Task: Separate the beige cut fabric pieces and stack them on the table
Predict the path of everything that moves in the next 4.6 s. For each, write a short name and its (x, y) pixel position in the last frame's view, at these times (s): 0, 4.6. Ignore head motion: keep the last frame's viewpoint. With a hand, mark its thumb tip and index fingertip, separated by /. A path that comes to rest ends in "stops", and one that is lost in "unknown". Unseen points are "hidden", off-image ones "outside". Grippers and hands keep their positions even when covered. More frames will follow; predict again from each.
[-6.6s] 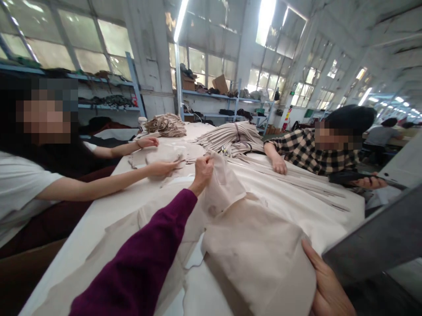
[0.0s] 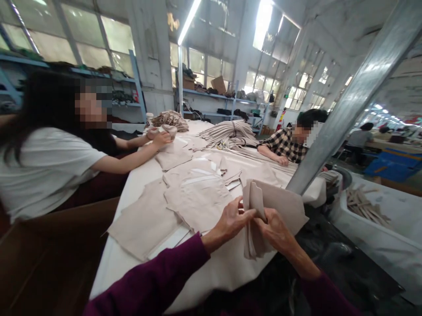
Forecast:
beige fabric piece: (270, 215) (247, 189)
left hand: (256, 212)/(254, 207) (245, 180)/(248, 181)
right hand: (255, 216)/(252, 222) (255, 177)/(247, 177)

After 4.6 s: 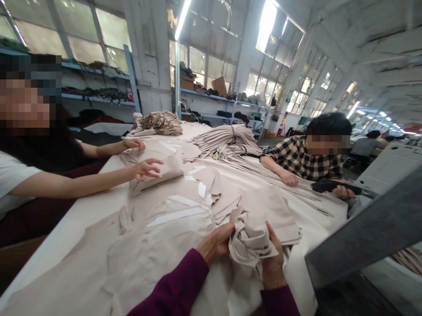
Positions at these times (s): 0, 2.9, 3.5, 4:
beige fabric piece: (251, 241) (232, 205) (230, 214) (227, 198)
left hand: (246, 223)/(251, 224) (216, 196)/(223, 200) (212, 190)/(212, 196) (195, 184)/(198, 185)
right hand: (262, 221)/(250, 219) (231, 206)/(229, 194) (234, 209)/(227, 211) (244, 188)/(237, 187)

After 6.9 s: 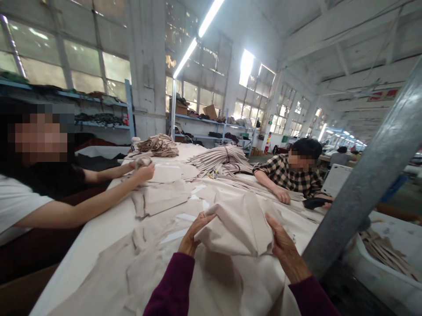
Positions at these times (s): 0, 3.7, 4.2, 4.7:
beige fabric piece: (236, 226) (282, 239) stops
beige fabric piece: hidden hidden (278, 237) (262, 254)
left hand: (219, 216)/(221, 215) (189, 216)/(190, 210) (188, 225)/(188, 222) (183, 246)/(182, 237)

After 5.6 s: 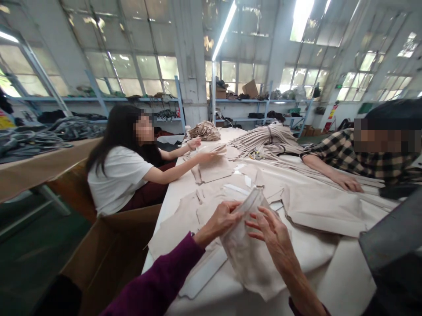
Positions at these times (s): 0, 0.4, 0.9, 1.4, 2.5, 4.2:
beige fabric piece: (249, 241) (288, 234) (284, 221) (271, 223) (274, 217) (261, 222)
left hand: (245, 214)/(253, 210) (272, 229)/(279, 218) (273, 218)/(272, 200) (263, 207)/(269, 207) unknown
right hand: (259, 215)/(257, 210) (275, 216)/(267, 209) (276, 215)/(272, 213) (282, 206)/(282, 203) (286, 213)/(282, 211) (267, 223)/(263, 222)

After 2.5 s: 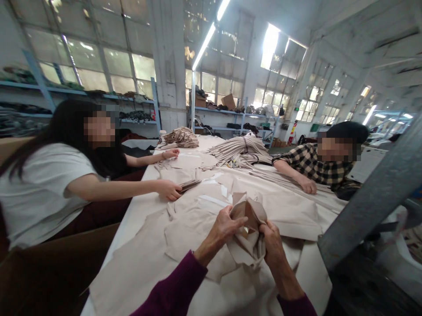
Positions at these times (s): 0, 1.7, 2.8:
beige fabric piece: (248, 230) (235, 238) (226, 230)
right hand: (259, 225)/(255, 223) (241, 238)/(237, 237) (235, 217)/(234, 210)

